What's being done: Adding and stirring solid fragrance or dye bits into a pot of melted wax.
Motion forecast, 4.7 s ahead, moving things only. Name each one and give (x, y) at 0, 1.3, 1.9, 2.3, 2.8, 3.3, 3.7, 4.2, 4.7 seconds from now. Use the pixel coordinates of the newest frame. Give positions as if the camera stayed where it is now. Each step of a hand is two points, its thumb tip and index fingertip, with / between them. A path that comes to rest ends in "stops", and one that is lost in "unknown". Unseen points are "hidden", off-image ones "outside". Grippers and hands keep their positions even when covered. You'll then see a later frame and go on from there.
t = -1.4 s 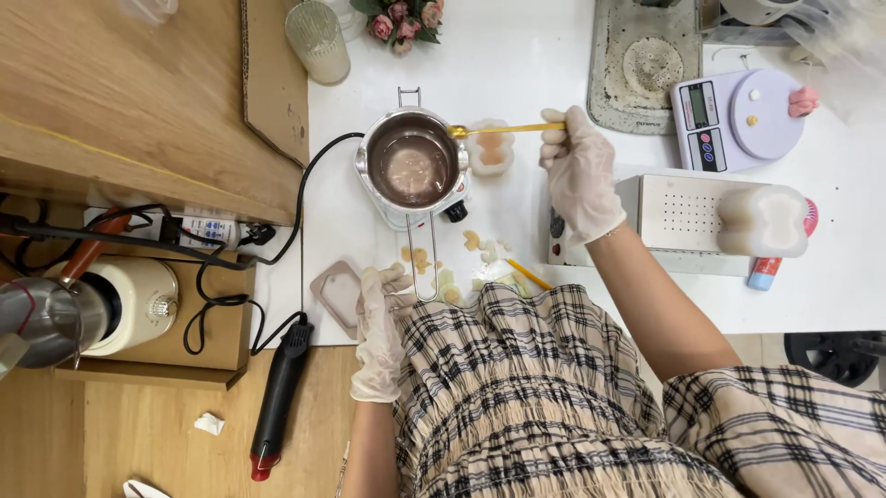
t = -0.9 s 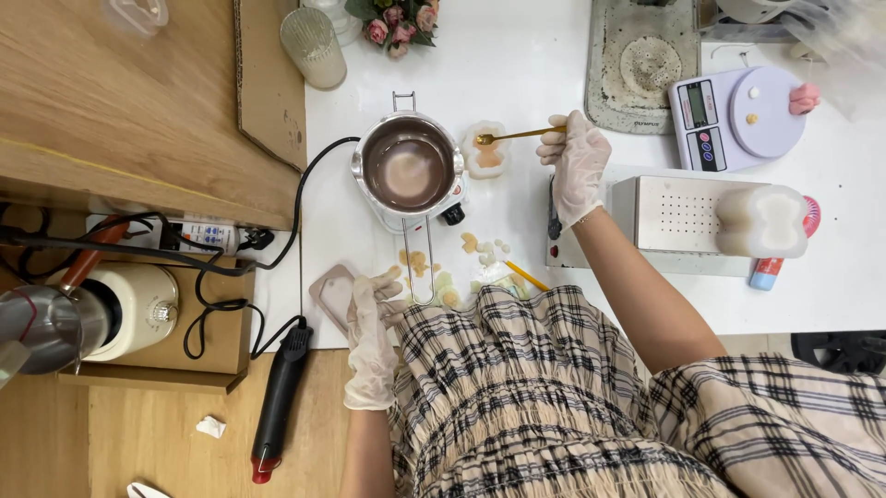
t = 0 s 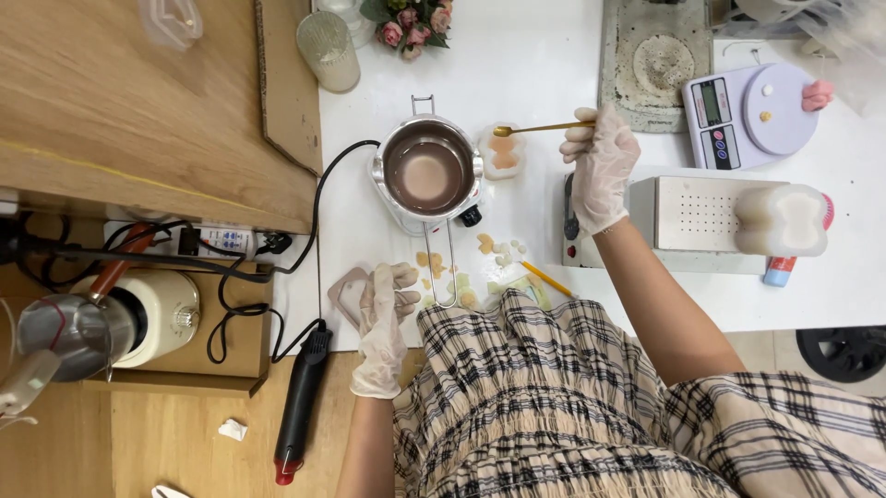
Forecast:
long gold spoon: (544, 127) (455, 170) (467, 151) (545, 117) (529, 130) (542, 129) (472, 157) (460, 162) (554, 140)
left hand: (381, 271)/(406, 270) (424, 363)/(435, 351) (402, 332)/(413, 323) (371, 293)/(386, 283) (359, 283)/(365, 275) (387, 278)/(397, 267) (382, 286)/(397, 274) stops
right hand: (610, 108)/(581, 116) (490, 136)/(471, 144) (519, 121)/(498, 130) (604, 102)/(584, 103) (573, 105)/(554, 113) (612, 116)/(584, 119) (511, 142)/(493, 145) (518, 145)/(499, 150) (613, 131)/(589, 133)

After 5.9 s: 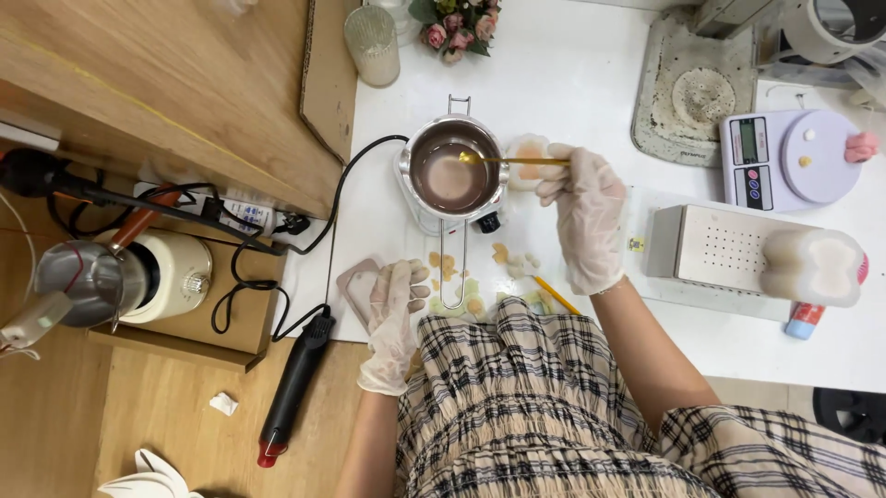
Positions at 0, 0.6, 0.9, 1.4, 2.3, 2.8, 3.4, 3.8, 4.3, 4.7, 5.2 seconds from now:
long gold spoon: (514, 160) (479, 164) (536, 142) (567, 157) (578, 136) (487, 155) (498, 149) (579, 148) (569, 148) (575, 138) (491, 167)
left hand: (402, 269)/(416, 268) (397, 274)/(409, 269) (400, 272)/(412, 266) (399, 267)/(409, 264) (398, 269)/(408, 266) (395, 273)/(405, 270) (399, 270)/(410, 265) (440, 255)/(438, 251) (455, 252)/(479, 259) (469, 262)/(483, 259) (474, 262)/(487, 259)
right hand: (592, 150)/(562, 151) (537, 150)/(512, 157) (601, 138)/(575, 139) (623, 149)/(601, 153) (641, 124)/(615, 129) (538, 138)/(515, 144) (564, 132)/(538, 139) (645, 138)/(620, 142) (618, 131)/(598, 142) (637, 130)/(611, 138) (530, 157)/(513, 159)

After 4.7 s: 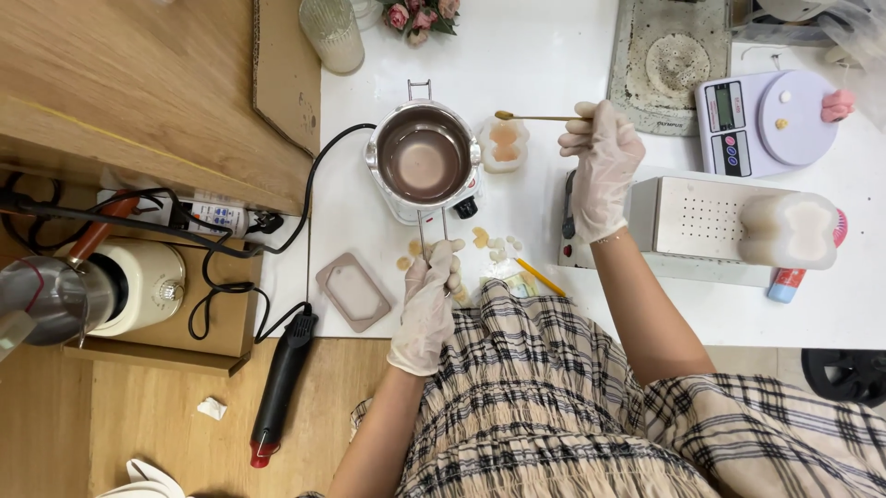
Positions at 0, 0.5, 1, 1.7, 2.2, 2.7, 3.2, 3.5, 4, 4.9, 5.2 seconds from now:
long gold spoon: (543, 118) (458, 153) (448, 154) (542, 137) (537, 131) (527, 121) (449, 154) (448, 154) (547, 131) (544, 143) (551, 133)
left hand: (445, 251)/(459, 247) (450, 251)/(464, 246) (449, 250)/(464, 245) (447, 249)/(461, 246) (446, 249)/(460, 246) (454, 251)/(464, 247) (453, 249)/(458, 248) (429, 251)/(439, 251) (401, 268)/(414, 270) stops
right hand: (604, 105)/(579, 115) (497, 140)/(481, 143) (505, 134)/(483, 141) (597, 122)/(574, 131) (589, 117)/(569, 127) (616, 108)/(583, 113) (491, 137)/(475, 144) (507, 132)/(485, 142) (614, 125)/(586, 129) (583, 141)/(576, 143) (610, 138)/(590, 141)

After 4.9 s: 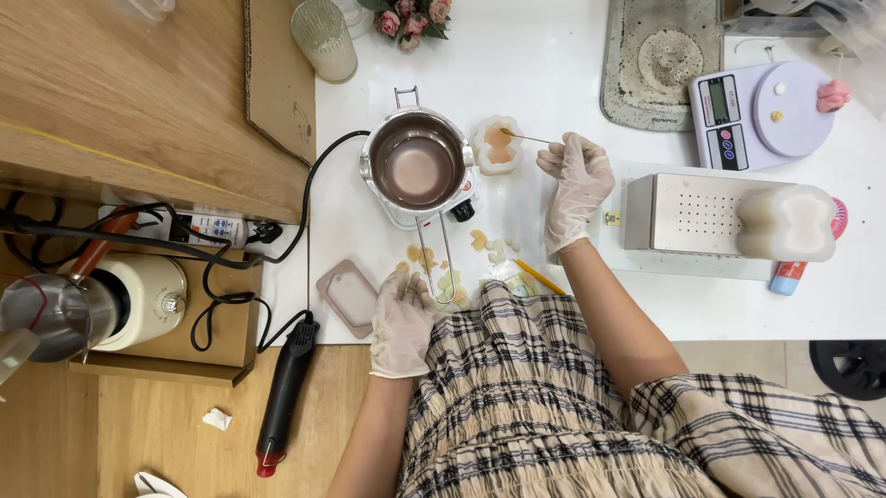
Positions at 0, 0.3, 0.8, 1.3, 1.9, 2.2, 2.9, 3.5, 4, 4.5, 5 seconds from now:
long gold spoon: (534, 140) (540, 130) (451, 151) (457, 159) (540, 151) (542, 147) (524, 143) (433, 170) (451, 164) (449, 175) (523, 137)
left hand: (398, 274)/(405, 267) (403, 271)/(409, 266) (398, 273)/(411, 269) (387, 256)/(388, 253) (400, 249)/(372, 228) (405, 253)/(373, 227) (407, 245)/(409, 232) (449, 238)/(471, 238) (452, 243)/(467, 239) (454, 244)/(467, 239) (448, 244)/(459, 238)
right hand: (574, 137)/(566, 139) (600, 133)/(580, 137) (494, 146)/(482, 145) (520, 147)/(506, 154) (592, 152)/(574, 154) (589, 152)/(574, 154) (600, 151)/(579, 148) (484, 157)/(469, 158) (501, 149)/(479, 153) (506, 150)/(483, 158) (589, 126)/(561, 130)

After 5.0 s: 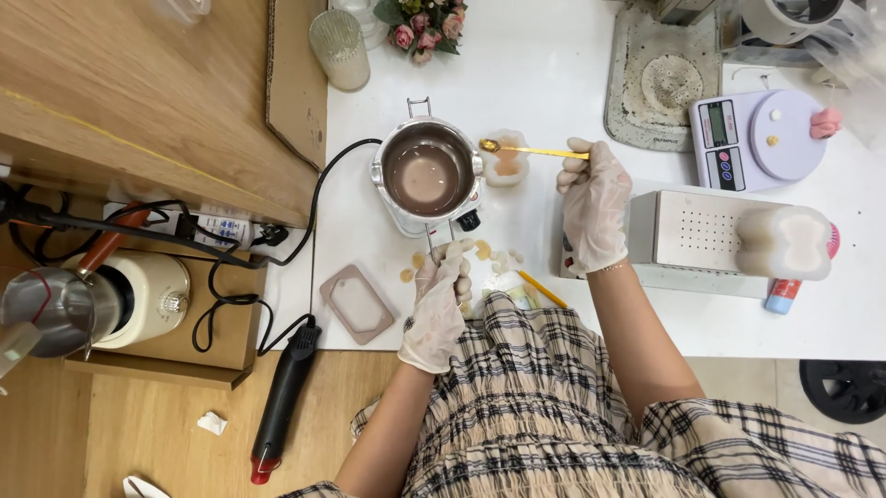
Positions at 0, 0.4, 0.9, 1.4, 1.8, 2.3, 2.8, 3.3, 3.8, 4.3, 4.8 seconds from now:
long gold spoon: (534, 151) (549, 156) (542, 155) (542, 153) (501, 150) (458, 172) (462, 166) (550, 152) (554, 161) (549, 160) (507, 146)
right hand: (599, 143)/(572, 145) (604, 151)/(581, 153) (592, 153)/(575, 156) (589, 153)/(573, 158) (582, 144)/(552, 146) (504, 160)/(485, 166) (524, 155)/(498, 160) (616, 140)/(587, 147) (607, 161)/(586, 166) (591, 167)/(582, 166) (579, 148)/(556, 145)

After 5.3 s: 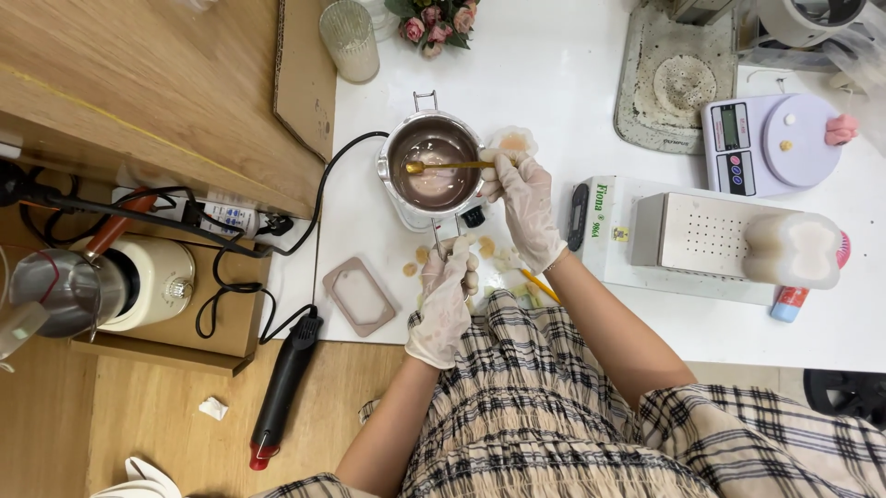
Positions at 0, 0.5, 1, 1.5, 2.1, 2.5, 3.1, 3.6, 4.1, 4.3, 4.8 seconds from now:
long gold spoon: (453, 166) (507, 155) (553, 159) (551, 159) (548, 160) (502, 169) (456, 172) (531, 148) (548, 163) stops
right hand: (500, 157)/(483, 156) (567, 158)/(545, 155) (605, 168)/(587, 164) (588, 171)/(579, 169) (580, 174)/(576, 174) (555, 180)/(543, 172) (502, 171)/(489, 169) (590, 164)/(571, 158) (590, 178)/(578, 176) (588, 177)/(578, 177) (603, 185)/(580, 184)

